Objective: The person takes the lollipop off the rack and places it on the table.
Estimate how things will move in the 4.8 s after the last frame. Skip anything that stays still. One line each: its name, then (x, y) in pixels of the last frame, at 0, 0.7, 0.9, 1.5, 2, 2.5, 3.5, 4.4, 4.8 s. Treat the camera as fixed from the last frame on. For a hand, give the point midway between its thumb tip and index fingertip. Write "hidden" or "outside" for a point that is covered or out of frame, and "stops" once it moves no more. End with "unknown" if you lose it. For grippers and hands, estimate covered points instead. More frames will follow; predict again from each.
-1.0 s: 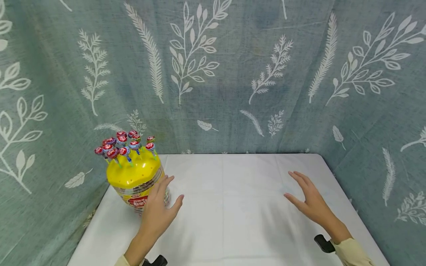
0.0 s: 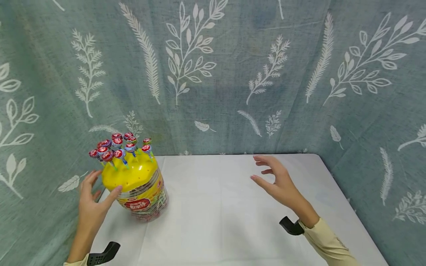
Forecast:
blue lollipop with green stick: (146, 149) (146, 149) (146, 149) (146, 149) (146, 149) (146, 147) (176, 146) (193, 163) (197, 168)
right hand: (245, 168) (197, 155) (186, 153) (157, 151) (139, 151) (141, 147) (169, 149) (185, 164) (188, 168)

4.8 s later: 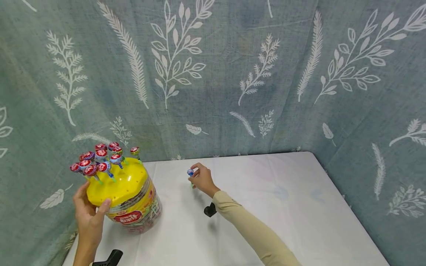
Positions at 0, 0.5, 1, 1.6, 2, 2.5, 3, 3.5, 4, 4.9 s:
blue lollipop with green stick: (190, 173) (193, 181) (196, 184) stops
green lollipop: (135, 151) (135, 151) (135, 151) (135, 151) (135, 151) (135, 151) (135, 151) (136, 153) (136, 153) (144, 138)
right hand: (181, 174) (185, 181) (187, 182) (185, 170) (180, 164) (163, 161) (141, 155) (129, 155) (129, 154) (138, 141)

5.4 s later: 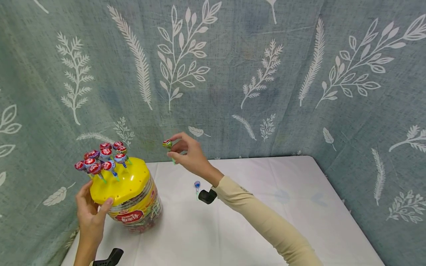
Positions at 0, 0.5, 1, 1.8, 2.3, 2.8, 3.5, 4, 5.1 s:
green lollipop: (167, 145) (184, 151) (198, 159) (206, 172) (210, 180) (211, 185) stops
right hand: (161, 147) (178, 154) (191, 162) (199, 174) (203, 181) (204, 186) (202, 175) (194, 165) (149, 160)

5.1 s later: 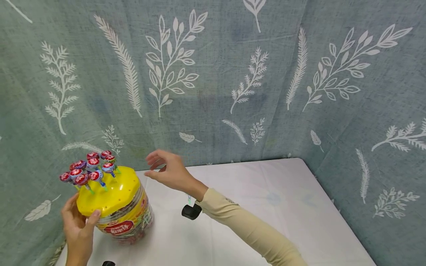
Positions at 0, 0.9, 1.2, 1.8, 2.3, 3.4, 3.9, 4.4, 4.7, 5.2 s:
blue lollipop with yellow stick: (109, 168) (109, 168) (108, 169) (110, 160) (134, 156) (177, 156) (192, 159) (206, 167) (214, 171) (217, 177)
right hand: (138, 167) (104, 172) (104, 172) (107, 163) (129, 159) (171, 160) (185, 163) (199, 170) (207, 175) (210, 180)

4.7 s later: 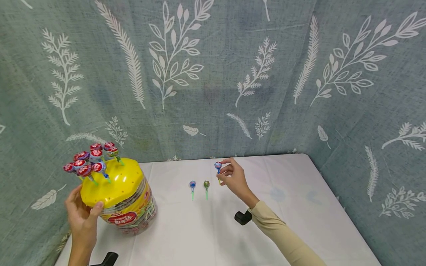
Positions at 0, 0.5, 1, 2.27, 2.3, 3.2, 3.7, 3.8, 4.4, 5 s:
blue lollipop with yellow stick: (218, 166) (220, 172) (220, 176) (219, 183) stops
right hand: (211, 169) (213, 175) (213, 179) (215, 176) (215, 175) (198, 159) (179, 156) (176, 156) (151, 157) (121, 156)

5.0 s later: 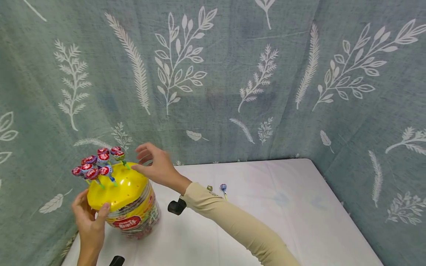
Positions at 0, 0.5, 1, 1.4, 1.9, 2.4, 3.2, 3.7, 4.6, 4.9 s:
green lollipop: (119, 156) (119, 156) (120, 157) (121, 154) (139, 141) (169, 144) (205, 154) (223, 167) (236, 184) (238, 187)
right hand: (127, 159) (120, 160) (117, 160) (117, 155) (134, 144) (163, 147) (199, 158) (216, 170) (229, 185) (229, 188)

